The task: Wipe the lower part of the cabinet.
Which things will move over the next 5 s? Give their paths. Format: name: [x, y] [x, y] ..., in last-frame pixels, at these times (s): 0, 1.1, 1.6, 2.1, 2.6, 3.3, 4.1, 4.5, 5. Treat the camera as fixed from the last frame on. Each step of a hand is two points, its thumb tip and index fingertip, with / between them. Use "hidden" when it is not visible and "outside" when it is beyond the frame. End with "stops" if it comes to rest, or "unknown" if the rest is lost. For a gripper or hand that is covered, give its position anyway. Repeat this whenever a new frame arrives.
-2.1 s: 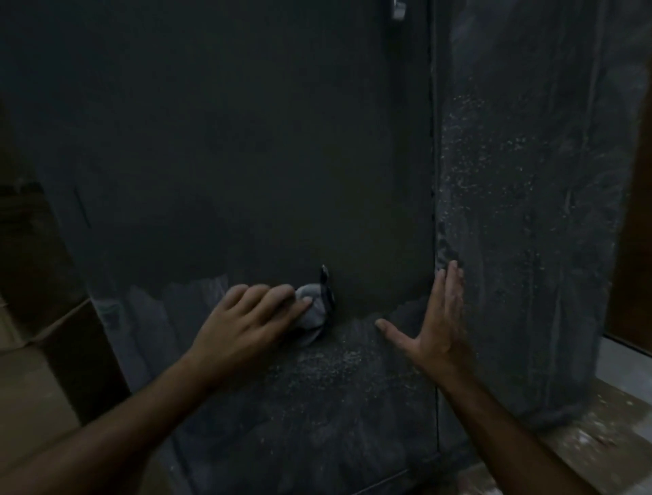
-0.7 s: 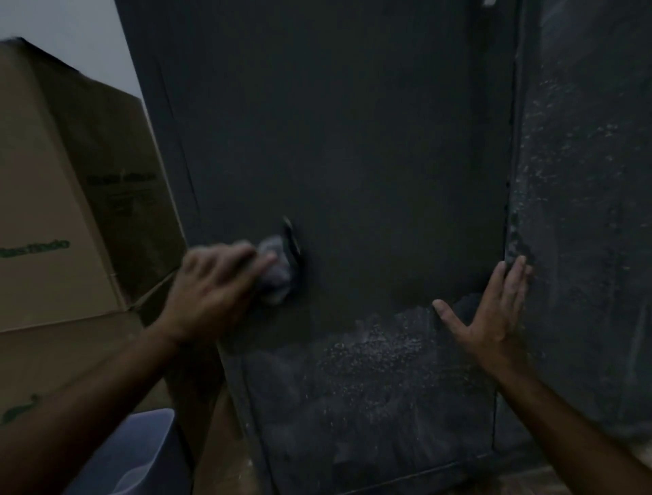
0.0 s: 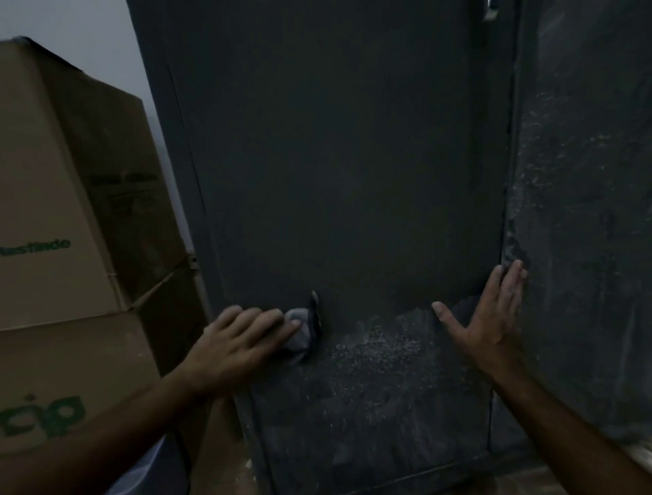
grey and green cloth: [301, 330] [311, 255] [289, 291] [322, 281] [396, 310] [419, 271] [476, 270] [495, 264] [494, 301]
left hand: [276, 349]/[291, 313] [292, 271]/[297, 237] [271, 309]/[276, 275] [306, 298]/[304, 265] [372, 335]/[383, 300] [401, 293]/[406, 257] [447, 306]/[463, 258] [472, 299]/[482, 250] [462, 328]/[482, 283]
right hand: [437, 302]/[500, 268] [437, 302]/[502, 269] [438, 304]/[503, 269] [441, 308]/[502, 269] [445, 313]/[502, 268] [475, 307]/[506, 272] [493, 329]/[516, 290] [519, 339]/[527, 296] [520, 336]/[524, 298]

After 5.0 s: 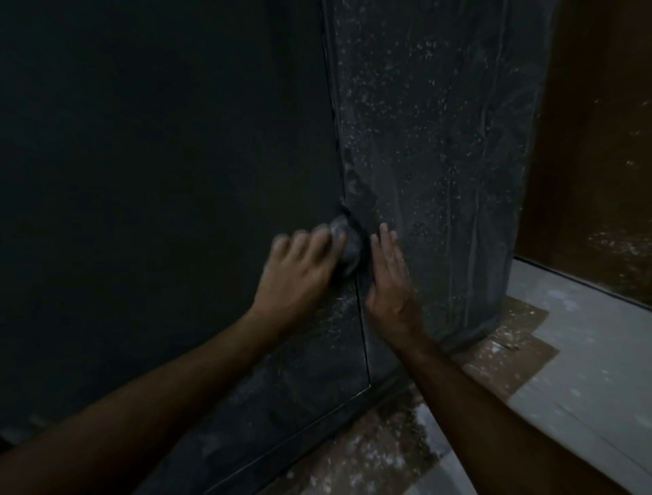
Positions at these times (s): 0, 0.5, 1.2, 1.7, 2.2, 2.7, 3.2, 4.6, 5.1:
grey and green cloth: [347, 244] [329, 282] [176, 217] [210, 299] [284, 202] [318, 172] [280, 302] [352, 295] [362, 351]
left hand: [321, 279]/[332, 226] [291, 309]/[317, 262] [160, 253]/[160, 200] [173, 319]/[197, 273] [258, 237]/[263, 186] [298, 210]/[299, 154] [250, 325]/[263, 287] [333, 322]/[336, 283] [339, 366]/[353, 338]
right hand: [377, 275]/[378, 235] [373, 275]/[379, 235] [350, 267]/[377, 237] [349, 266]/[377, 237] [351, 268]/[376, 238] [357, 268]/[375, 235] [368, 273]/[377, 235] [377, 278]/[379, 242] [382, 272]/[380, 245]

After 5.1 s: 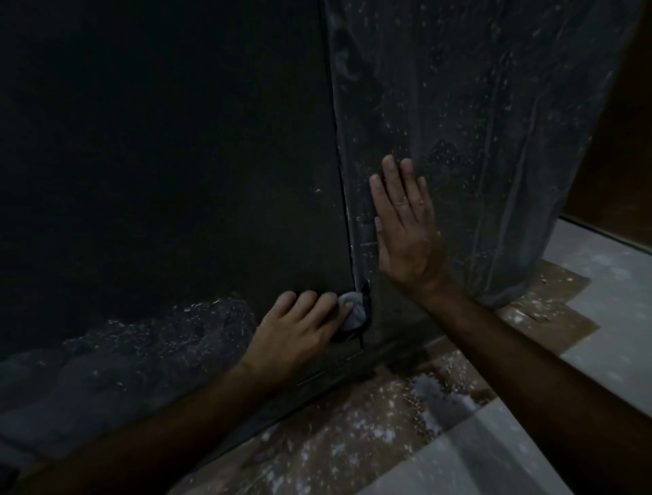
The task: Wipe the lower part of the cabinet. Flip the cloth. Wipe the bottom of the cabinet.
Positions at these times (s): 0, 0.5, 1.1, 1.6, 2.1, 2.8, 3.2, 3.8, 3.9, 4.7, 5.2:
grey and green cloth: [352, 312] [347, 280] [324, 343] [304, 377] [304, 356] [304, 381] [292, 376] [315, 380] [311, 377] [303, 375] [345, 234]
left hand: [322, 329]/[342, 296] [321, 308]/[328, 266] [301, 346]/[326, 345] [297, 369]/[307, 350] [259, 364]/[280, 334] [273, 365]/[303, 342] [269, 387]/[287, 353] [290, 387]/[269, 312] [285, 385]/[276, 317] [267, 390]/[253, 381] [275, 385]/[302, 297]
right hand: [386, 213]/[384, 173] [390, 224]/[385, 177] [338, 318]/[338, 315] [307, 366]/[319, 331] [335, 324]/[328, 332] [309, 365]/[315, 336] [302, 382]/[303, 354] [347, 312]/[371, 295] [344, 320]/[371, 301] [313, 366]/[340, 336] [332, 217]/[359, 205]

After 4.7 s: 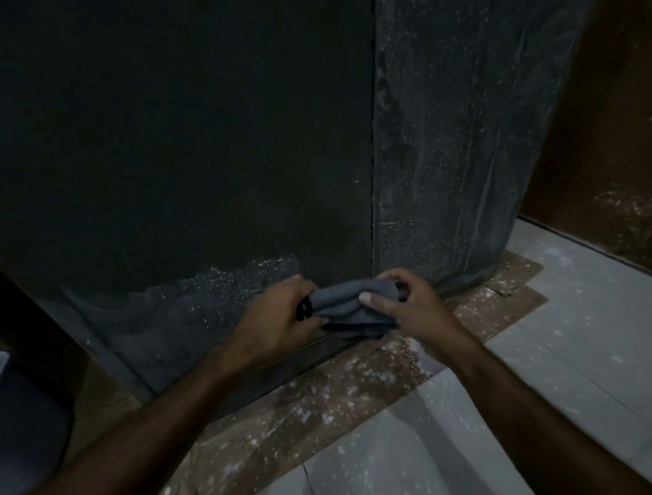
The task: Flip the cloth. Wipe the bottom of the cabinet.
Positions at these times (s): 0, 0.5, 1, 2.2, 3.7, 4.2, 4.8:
grey and green cloth: [349, 305] [378, 211] [327, 225] [334, 295] [322, 331] [330, 348] [364, 325]
left hand: [324, 316]/[316, 308] [354, 287]/[359, 245] [234, 277]/[248, 256] [233, 278]/[243, 259] [210, 316]/[224, 297] unknown
right hand: [358, 297]/[371, 282] [372, 198]/[387, 192] [329, 212]/[345, 214] [334, 290]/[336, 299] [315, 338]/[329, 332] [329, 345]/[341, 342] [353, 329]/[359, 322]

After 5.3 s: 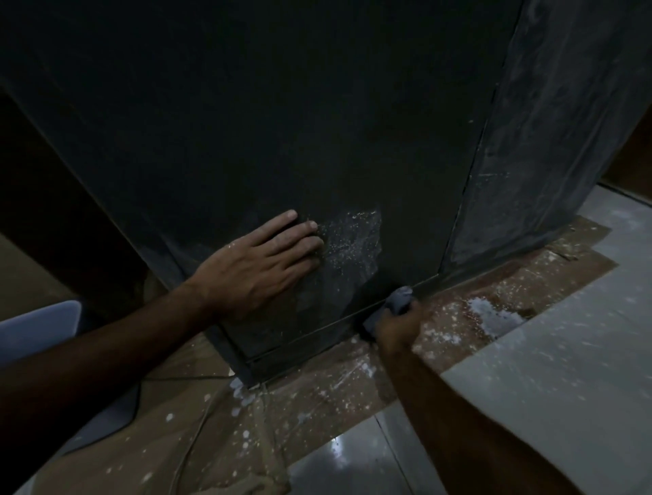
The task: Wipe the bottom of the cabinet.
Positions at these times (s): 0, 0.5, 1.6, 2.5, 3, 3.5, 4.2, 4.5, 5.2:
grey and green cloth: [391, 308] [374, 260] [409, 155] [306, 235] [320, 295] [375, 266] [361, 311] [347, 325] [249, 334]
left hand: [287, 271]/[314, 248] [292, 271]/[315, 245] [282, 281]/[291, 269] [202, 274]/[222, 230] [209, 276]/[213, 222] [213, 278]/[217, 223] stops
right hand: [385, 311]/[396, 305] [370, 266]/[386, 255] [398, 184]/[414, 156] [314, 262]/[312, 232] [328, 310]/[323, 284] [370, 289]/[380, 265] [358, 323]/[365, 307] [344, 334]/[347, 315] [264, 341]/[251, 323]

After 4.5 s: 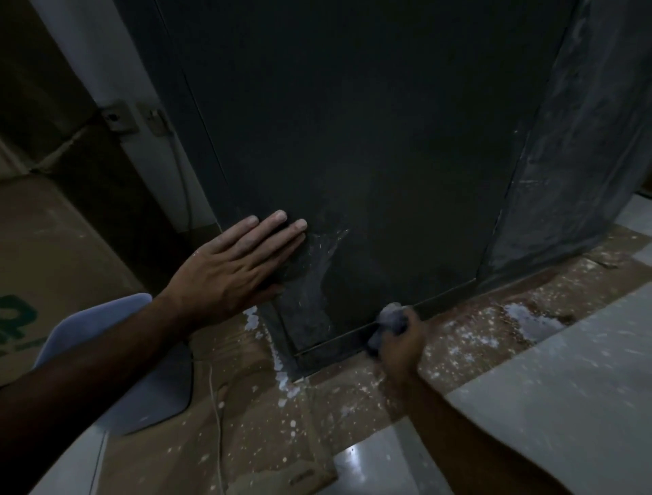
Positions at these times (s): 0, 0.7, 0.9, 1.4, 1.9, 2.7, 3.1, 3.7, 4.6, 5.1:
grey and green cloth: [388, 324] [304, 326] [361, 290] [359, 209] [312, 212] [259, 316] [301, 339] [330, 333] [335, 353] [291, 379]
left hand: [281, 270]/[291, 220] [284, 271]/[291, 220] [283, 271]/[288, 218] [279, 267]/[283, 224] [257, 279]/[264, 236] [227, 247]/[243, 204] [256, 271]/[274, 230] [271, 285]/[290, 246] [275, 280]/[293, 240] [275, 281]/[294, 242]
right hand: [385, 332]/[389, 314] [317, 332]/[306, 315] [369, 305]/[368, 288] [361, 231]/[365, 205] [326, 238]/[318, 205] [262, 326]/[255, 312] [305, 361]/[296, 343] [339, 349]/[333, 325] [324, 356]/[337, 343] [293, 371]/[300, 368]

